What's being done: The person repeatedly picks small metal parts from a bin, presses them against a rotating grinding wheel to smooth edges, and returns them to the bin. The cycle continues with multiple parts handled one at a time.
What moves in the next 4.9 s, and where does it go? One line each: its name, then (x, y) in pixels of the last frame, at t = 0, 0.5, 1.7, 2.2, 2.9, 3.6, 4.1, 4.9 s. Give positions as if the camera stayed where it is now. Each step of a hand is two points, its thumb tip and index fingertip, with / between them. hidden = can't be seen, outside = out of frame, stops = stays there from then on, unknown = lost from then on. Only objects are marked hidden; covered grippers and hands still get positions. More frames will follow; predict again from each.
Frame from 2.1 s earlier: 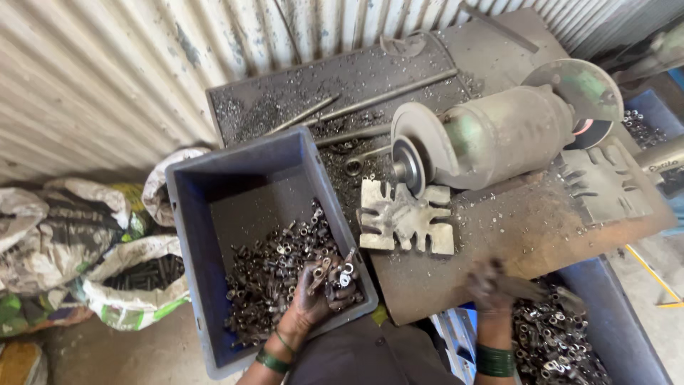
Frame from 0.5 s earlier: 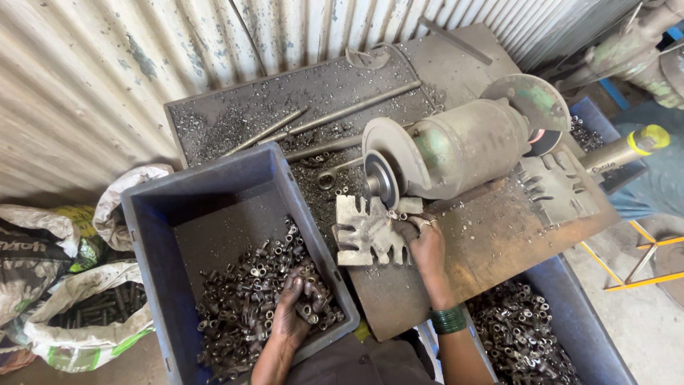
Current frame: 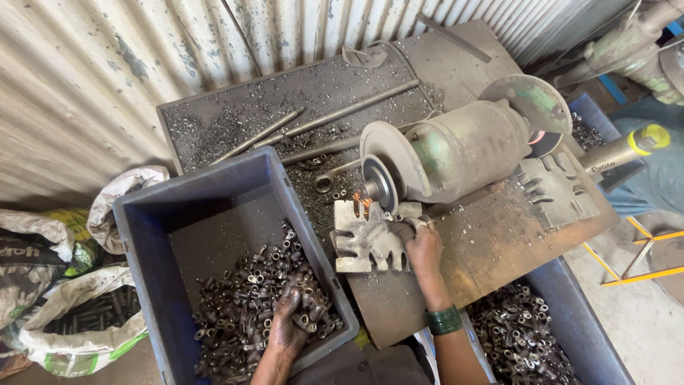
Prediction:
dirty grey rag: (402, 231) (423, 248) (419, 312) (415, 320) (412, 335) (405, 321) (386, 296) (377, 272)
handful of small metal parts: (308, 309) (285, 296) hidden hidden hidden hidden hidden hidden
left hand: (296, 290)/(301, 278) (276, 287)/(275, 275) (396, 322)/(396, 312) (402, 322)/(398, 312) (398, 332)/(398, 319) (386, 330)/(384, 319) (374, 309)/(366, 295) (405, 342)/(406, 332)
right hand: (399, 227)/(406, 219) (429, 245)/(432, 236) (404, 300)/(416, 293) (401, 307)/(416, 292) (400, 313)/(409, 303) (390, 309)/(398, 301) (371, 285)/(380, 277) (368, 262)/(372, 249)

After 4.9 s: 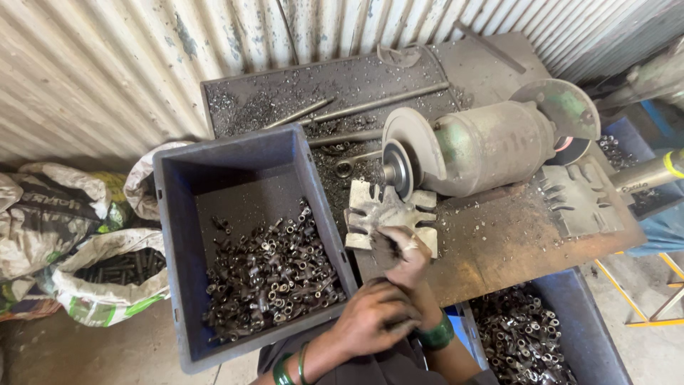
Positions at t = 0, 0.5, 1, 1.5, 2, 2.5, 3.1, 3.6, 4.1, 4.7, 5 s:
dirty grey rag: (385, 250) (389, 258) (386, 263) (387, 269) (384, 281) (389, 281) (384, 288) (447, 278) (426, 282) (379, 279) (402, 259)
small metal ring part: hidden hidden hidden hidden hidden hidden hidden hidden hidden (354, 260) (393, 241)
left hand: (404, 318)/(406, 307) (379, 271)/(377, 256) (383, 291)/(381, 271) (372, 273)/(372, 258) (374, 282)/(373, 268) (372, 284)/(373, 267) (372, 287)/(369, 277) (276, 238)/(270, 231) (273, 222)/(261, 213) (351, 272)/(351, 254) (347, 245)/(347, 229)
right hand: (377, 240)/(382, 228) (389, 248)/(379, 241) (386, 252)/(381, 242) (384, 257)/(381, 252) (385, 266)/(379, 255) (386, 267)/(387, 260) (372, 277)/(378, 261) (440, 259)/(446, 259) (411, 268)/(416, 265) (367, 270)/(363, 258) (389, 252)/(388, 247)

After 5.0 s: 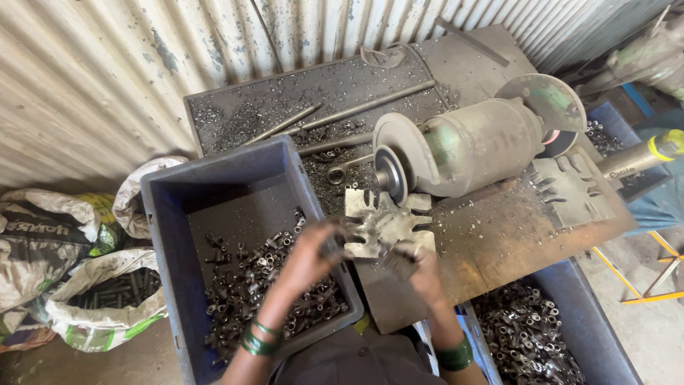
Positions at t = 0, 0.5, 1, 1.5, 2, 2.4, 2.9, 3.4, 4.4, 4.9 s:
dirty grey rag: (401, 263) (414, 232) (416, 227) (416, 223) (413, 220) (414, 239) (420, 296) (394, 268) (415, 226) (413, 222)
small metal ring part: (391, 246) (408, 215) (406, 213) (404, 210) (402, 208) hidden hidden hidden hidden hidden
small metal ring part: hidden hidden hidden hidden hidden (296, 212) (361, 275) (382, 250) (404, 212) (401, 210)
left hand: (346, 255)/(344, 238) (293, 246)/(276, 228) (289, 250)/(271, 233) (285, 252)/(285, 236) (286, 237)/(285, 226) (281, 213)/(286, 212) (366, 288)/(375, 266) (333, 244)/(341, 230) (295, 216)/(284, 208) (300, 221)/(284, 208)
right hand: (388, 257)/(387, 251) (408, 226)/(415, 220) (409, 224)/(417, 215) (410, 218)/(418, 212) (407, 216)/(415, 208) (417, 233)/(419, 225) (413, 291)/(412, 281) (385, 262)/(389, 248) (410, 221)/(415, 213) (406, 217)/(414, 209)

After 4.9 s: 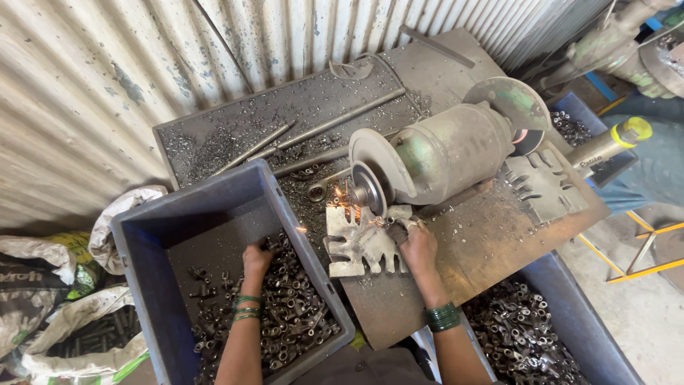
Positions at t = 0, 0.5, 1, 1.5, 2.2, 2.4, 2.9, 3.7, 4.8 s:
dirty grey rag: (397, 232) (404, 239) (396, 306) (402, 250) (396, 233) (396, 233) (404, 247) (404, 251) (394, 232)
small metal ring part: hidden (260, 229) (385, 299) (391, 234) (384, 221) (384, 221) hidden hidden hidden
small metal ring part: hidden hidden hidden hidden hidden hidden hidden (391, 236) (383, 218)
left hand: (285, 242)/(268, 230) (267, 232)/(263, 216) (376, 289)/(370, 264) (277, 288)/(262, 276) (259, 273)/(247, 272) (242, 256)/(241, 263) (264, 257)/(282, 261) (307, 290)/(316, 283) (331, 315)/(326, 296)
right hand: (390, 228)/(396, 219) (400, 235)/(405, 225) (401, 299)/(394, 278) (394, 245)/(400, 236) (390, 228)/(398, 219) (389, 227)/(397, 220) (405, 242)/(421, 232) (396, 246)/(400, 237) (389, 229)/(396, 219)

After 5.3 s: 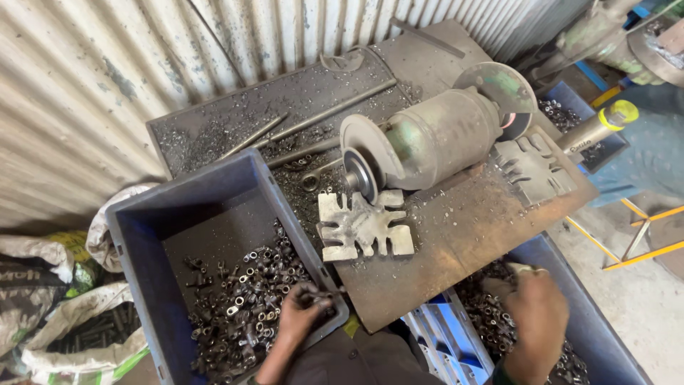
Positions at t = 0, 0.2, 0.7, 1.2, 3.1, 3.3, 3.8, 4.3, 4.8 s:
dirty grey rag: (499, 291) (373, 320) (392, 229) (389, 219) hidden hidden hidden hidden (410, 232)
small metal ring part: (326, 294) (352, 301) (381, 213) (378, 206) hidden hidden hidden hidden hidden
left hand: (330, 300)/(320, 289) (350, 305)/(340, 288) (300, 323)/(291, 297) (305, 323)/(310, 298) unknown
right hand: (469, 284)/(472, 263) (375, 311)/(371, 289) (384, 225)/(389, 216) (384, 213)/(389, 204) (188, 366)/(182, 357) unknown

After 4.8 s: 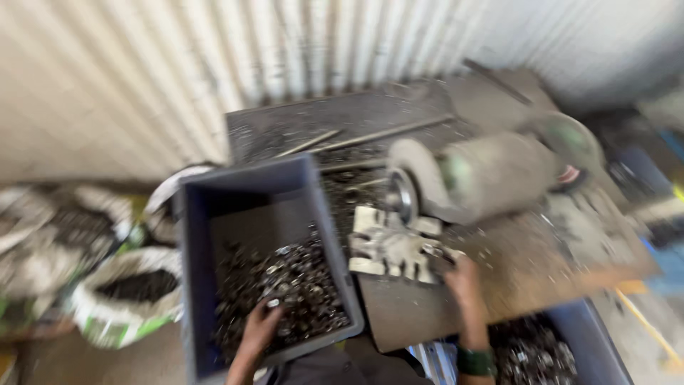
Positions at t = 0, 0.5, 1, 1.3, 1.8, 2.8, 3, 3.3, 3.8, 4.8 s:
dirty grey rag: (440, 265) (421, 252) (422, 244) (419, 243) (369, 295) (420, 266) (423, 264) (421, 250) (418, 244) (371, 287)
handful of small metal parts: (278, 307) (303, 311) (316, 321) (314, 317) (324, 312) (319, 317) (319, 317) (318, 317) (322, 320) (305, 319)
small metal ring part: (432, 250) (414, 235) (413, 230) (410, 228) hidden hidden hidden hidden hidden hidden
small metal ring part: hidden hidden hidden hidden hidden (416, 250) (415, 247) (413, 234) (409, 230) hidden
left hand: (285, 299)/(282, 290) (294, 289)/(309, 285) (303, 298)/(320, 295) (303, 294)/(321, 288) (313, 292)/(328, 290) (309, 290)/(323, 290) (310, 290)/(323, 290) (311, 294)/(323, 289) (318, 306)/(331, 291) (301, 290)/(317, 291)
right hand: (444, 264)/(444, 245) (413, 244)/(422, 239) (414, 238)/(423, 228) (415, 236)/(421, 226) (372, 285)/(364, 278) (411, 258)/(425, 251) (413, 258)/(420, 248) (413, 243)/(419, 237) (412, 236)/(423, 232) (363, 279)/(368, 265)

